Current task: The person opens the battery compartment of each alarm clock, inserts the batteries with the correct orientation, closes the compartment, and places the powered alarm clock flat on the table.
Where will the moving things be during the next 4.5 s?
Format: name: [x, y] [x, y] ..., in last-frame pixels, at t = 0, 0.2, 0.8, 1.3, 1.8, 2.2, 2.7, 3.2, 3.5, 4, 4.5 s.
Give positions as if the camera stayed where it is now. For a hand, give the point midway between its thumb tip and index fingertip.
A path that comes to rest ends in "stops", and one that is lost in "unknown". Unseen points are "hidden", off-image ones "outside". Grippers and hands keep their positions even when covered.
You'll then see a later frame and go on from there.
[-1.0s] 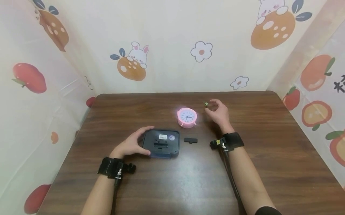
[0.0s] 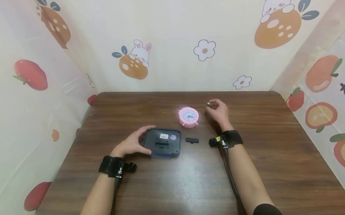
black, yellow and green battery: [209, 105] [209, 105] [209, 105] [210, 105] [212, 106] [212, 108] [212, 109] [213, 110] [212, 111] [211, 112] [209, 112]
right hand: [209, 105] [209, 105] [209, 105] [210, 106] [212, 107] [212, 108] [213, 109] [212, 111] [212, 111] [211, 113] [209, 113]

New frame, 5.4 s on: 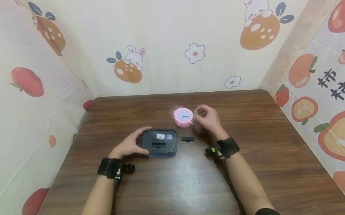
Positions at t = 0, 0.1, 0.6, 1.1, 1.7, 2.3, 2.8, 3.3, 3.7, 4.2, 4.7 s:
black, yellow and green battery: [196, 112] [195, 112] [193, 114] [190, 115] [187, 117] [183, 120] [180, 122] [177, 124] [174, 126] [171, 129] [165, 134]
right hand: [196, 114] [195, 114] [193, 115] [190, 116] [187, 118] [182, 122] [180, 124] [176, 126] [173, 128] [170, 130] [164, 136]

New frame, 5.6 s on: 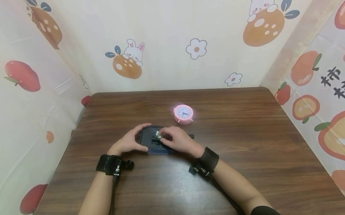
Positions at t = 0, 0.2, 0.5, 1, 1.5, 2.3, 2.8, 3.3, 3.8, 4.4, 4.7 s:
right hand: [159, 139] [158, 138] [156, 139] [155, 141] [154, 144] stops

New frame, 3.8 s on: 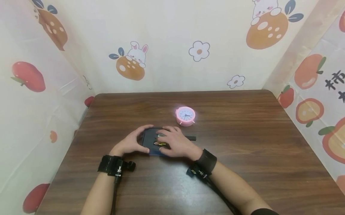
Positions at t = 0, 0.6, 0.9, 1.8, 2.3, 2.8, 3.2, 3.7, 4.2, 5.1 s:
right hand: [157, 147] [156, 146] [157, 145] [166, 141] [173, 139] [180, 138] [183, 138] [188, 138] [190, 139] [190, 140]

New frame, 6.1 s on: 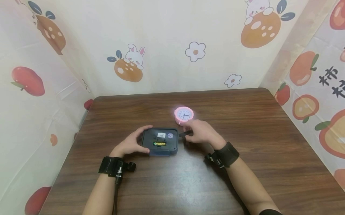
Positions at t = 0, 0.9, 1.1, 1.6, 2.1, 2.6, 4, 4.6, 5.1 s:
black battery compartment cover: [185, 134] [175, 137] [170, 138] [163, 140] [161, 142] stops
right hand: [186, 135] [180, 137] [174, 139] [167, 144] [163, 145] [163, 146] [162, 147] [163, 146] [160, 148]

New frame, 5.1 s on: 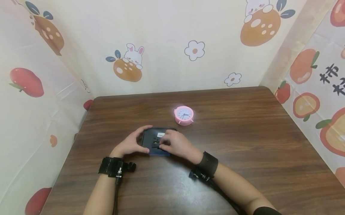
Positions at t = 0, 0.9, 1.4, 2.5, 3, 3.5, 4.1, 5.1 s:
right hand: [160, 148] [159, 147] [159, 146] [158, 144] [158, 143] stops

